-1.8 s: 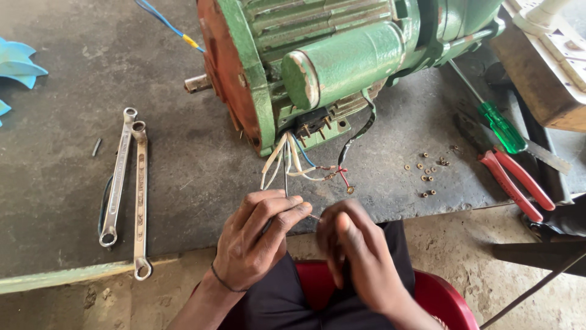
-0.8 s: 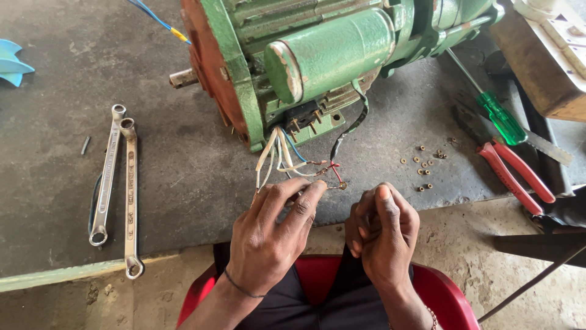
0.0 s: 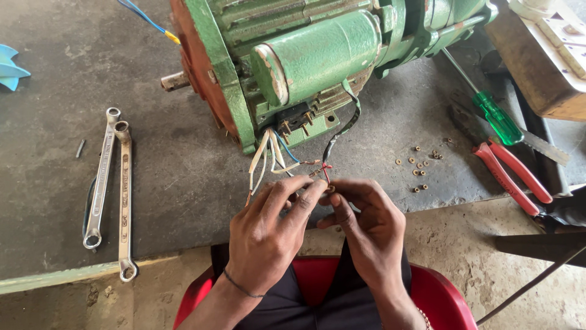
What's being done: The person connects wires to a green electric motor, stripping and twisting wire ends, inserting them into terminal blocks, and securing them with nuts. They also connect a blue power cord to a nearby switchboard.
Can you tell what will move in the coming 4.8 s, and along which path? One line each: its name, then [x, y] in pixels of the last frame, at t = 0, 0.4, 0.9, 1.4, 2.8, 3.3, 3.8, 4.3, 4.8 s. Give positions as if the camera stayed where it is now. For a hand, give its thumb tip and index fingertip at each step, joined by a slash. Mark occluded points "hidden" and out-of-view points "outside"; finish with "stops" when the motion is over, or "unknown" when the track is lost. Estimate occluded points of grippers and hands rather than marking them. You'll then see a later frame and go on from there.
bunch of motor lead wires: [287, 169] [287, 170] [288, 170] [286, 169] [264, 171] [265, 171] [282, 169] [290, 165] [273, 168]
left hand: [304, 201]/[322, 176] [311, 204]/[311, 187] [308, 224]/[313, 192] [303, 216]/[309, 190] [275, 214]/[286, 190] [282, 212]/[283, 189] [279, 227]/[266, 203] [294, 206]/[281, 165] [292, 192]/[288, 166]
right hand: [336, 200]/[334, 182] [322, 212]/[329, 201] [326, 208]/[320, 199] [327, 198]/[315, 200] [295, 209]/[298, 203] [296, 206]/[300, 199] [344, 189]/[344, 166] [321, 182]/[316, 159] [309, 186]/[303, 181]

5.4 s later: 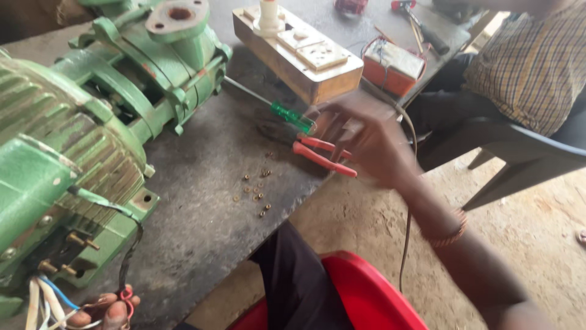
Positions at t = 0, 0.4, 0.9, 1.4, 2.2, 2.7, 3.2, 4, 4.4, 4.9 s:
bunch of motor lead wires: [66, 313] [86, 307] [83, 310] [80, 315] stops
wooden switchboard with sockets: [296, 50] [296, 50] [292, 43] [320, 79] stops
blue power cord with yellow tape: hidden hidden hidden hidden hidden hidden [440, 290] [437, 289] outside [547, 274]
right hand: [327, 130]/[317, 111] [304, 81]/[332, 27] [292, 113]/[330, 58] [360, 139]/[373, 79] [404, 77]/[416, 49] [446, 129]/[358, 138] [489, 112]/[461, 109] [466, 125]/[456, 103] [491, 174]/[479, 153] [448, 214]/[468, 183]

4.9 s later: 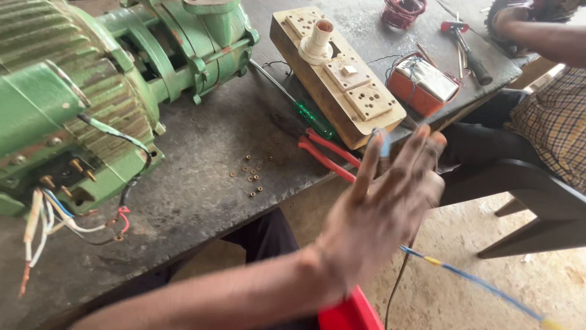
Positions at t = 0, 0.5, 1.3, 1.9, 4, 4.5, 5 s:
blue power cord with yellow tape: [485, 286] [332, 214] [327, 312] [347, 218] [305, 241] [301, 250] [316, 253]
left hand: [388, 214]/[424, 177] [368, 306]/[368, 283] outside outside/[251, 319] unknown
right hand: [442, 240]/[470, 214] [368, 264]/[415, 227] [450, 191]/[436, 179] [378, 23]/[374, 6] [384, 99]/[378, 92] [375, 110]/[378, 101] [393, 108]/[391, 99]

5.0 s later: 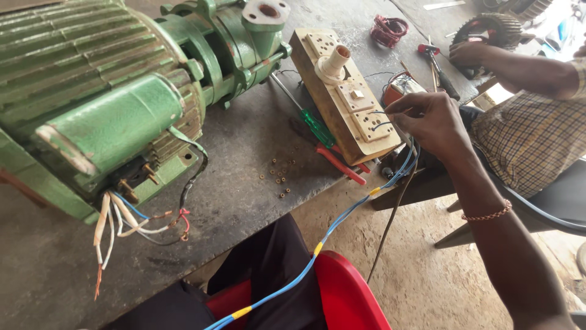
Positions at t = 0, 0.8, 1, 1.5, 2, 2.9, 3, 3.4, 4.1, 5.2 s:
blue power cord with yellow tape: [318, 248] [316, 244] [321, 246] [328, 254] [325, 247] [329, 253] [333, 257] [346, 265] [344, 260] [343, 251]
right hand: [390, 117]/[388, 109] [369, 117]/[372, 111] [365, 119]/[375, 111] [366, 123]/[378, 125] [365, 122]/[377, 123] [388, 106]/[400, 108] [400, 131]/[407, 132] outside/[242, 304] [241, 316]/[238, 301] [275, 264]/[268, 242]

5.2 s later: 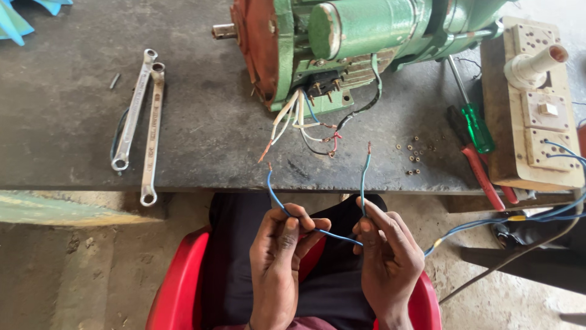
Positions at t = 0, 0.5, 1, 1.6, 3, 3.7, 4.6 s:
blue power cord with yellow tape: [438, 243] [443, 236] [451, 226] [447, 225] [439, 211] [456, 217] [452, 214]
left hand: [291, 221]/[305, 213] [294, 215]/[305, 206] [296, 211]/[307, 203] [294, 211]/[306, 202] [296, 216]/[308, 208] [297, 213]/[309, 205] [291, 211]/[302, 201]
right hand: [363, 220]/[366, 199] [378, 202]/[379, 184] [372, 185]/[373, 172] [370, 184]/[370, 170] [404, 223]/[406, 214] [407, 215]/[414, 201] [392, 202]/[403, 188]

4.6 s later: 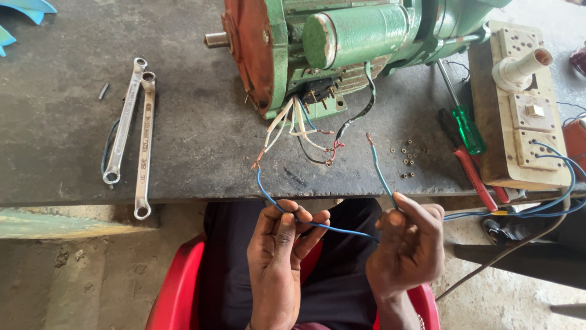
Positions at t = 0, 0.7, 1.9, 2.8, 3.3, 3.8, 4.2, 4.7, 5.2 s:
blue power cord with yellow tape: [449, 217] [439, 221] [443, 218] [441, 218] [437, 218] [436, 217] [430, 222] [434, 223] [443, 222]
left hand: [288, 218]/[299, 208] [289, 219]/[300, 207] [288, 220]/[299, 208] [288, 218]/[299, 208] [289, 218]/[300, 208] [288, 219]/[298, 209] [264, 239]/[265, 229] [283, 191]/[289, 179] [312, 172]/[314, 167]
right hand: [389, 207]/[399, 193] [364, 198]/[368, 188] [386, 211]/[394, 198] [381, 206]/[390, 193] [367, 201]/[372, 190] [379, 209]/[385, 197] [384, 243]/[391, 229] [326, 235]/[339, 223] [357, 241]/[360, 232]

